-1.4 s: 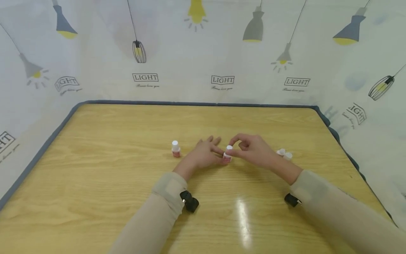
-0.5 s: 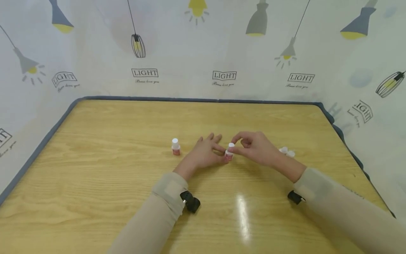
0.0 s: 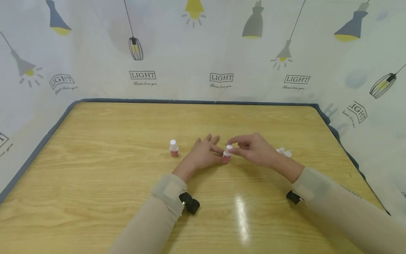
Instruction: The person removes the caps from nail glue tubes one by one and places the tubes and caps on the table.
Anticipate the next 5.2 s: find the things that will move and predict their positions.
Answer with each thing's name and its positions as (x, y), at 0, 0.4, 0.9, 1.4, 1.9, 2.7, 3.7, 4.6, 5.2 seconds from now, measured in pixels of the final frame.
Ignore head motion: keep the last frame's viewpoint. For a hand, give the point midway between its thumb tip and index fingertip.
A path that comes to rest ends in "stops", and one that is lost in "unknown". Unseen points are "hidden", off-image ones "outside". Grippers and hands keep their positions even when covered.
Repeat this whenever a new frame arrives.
white nail glue cap with brush: (229, 148) (230, 147) (230, 148) (230, 147) (233, 141) (234, 139) (245, 143) (237, 154) (238, 154)
right hand: (227, 148) (227, 148) (227, 147) (227, 147) (231, 140) (232, 138) (241, 144) (233, 155) (237, 150)

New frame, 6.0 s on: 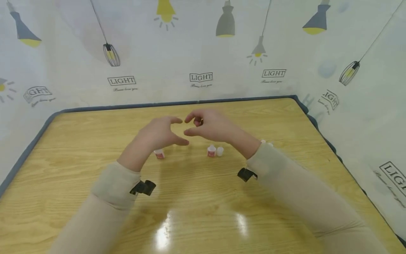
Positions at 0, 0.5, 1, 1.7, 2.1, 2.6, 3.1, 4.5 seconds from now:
left hand: (186, 131) (160, 140) (163, 149) (166, 153) stops
right hand: (186, 129) (159, 139) (156, 144) stops

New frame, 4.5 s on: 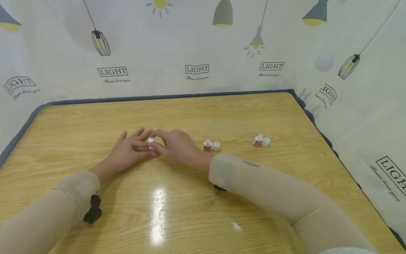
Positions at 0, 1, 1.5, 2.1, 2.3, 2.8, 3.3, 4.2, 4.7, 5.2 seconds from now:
white nail glue cap with brush: (152, 141) (151, 140) (151, 141) (151, 140) (150, 139) (151, 142) (151, 141) (152, 138) (155, 134) (155, 133)

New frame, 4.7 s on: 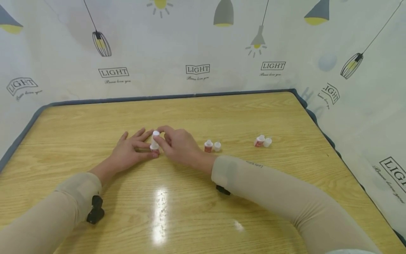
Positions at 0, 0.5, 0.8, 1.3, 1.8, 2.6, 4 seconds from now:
white nail glue cap with brush: (156, 135) (155, 134) (157, 131) (160, 131) (160, 140) (166, 149) (167, 150)
right hand: (158, 135) (158, 134) (160, 132) (163, 132) (162, 139) (169, 151) (170, 153)

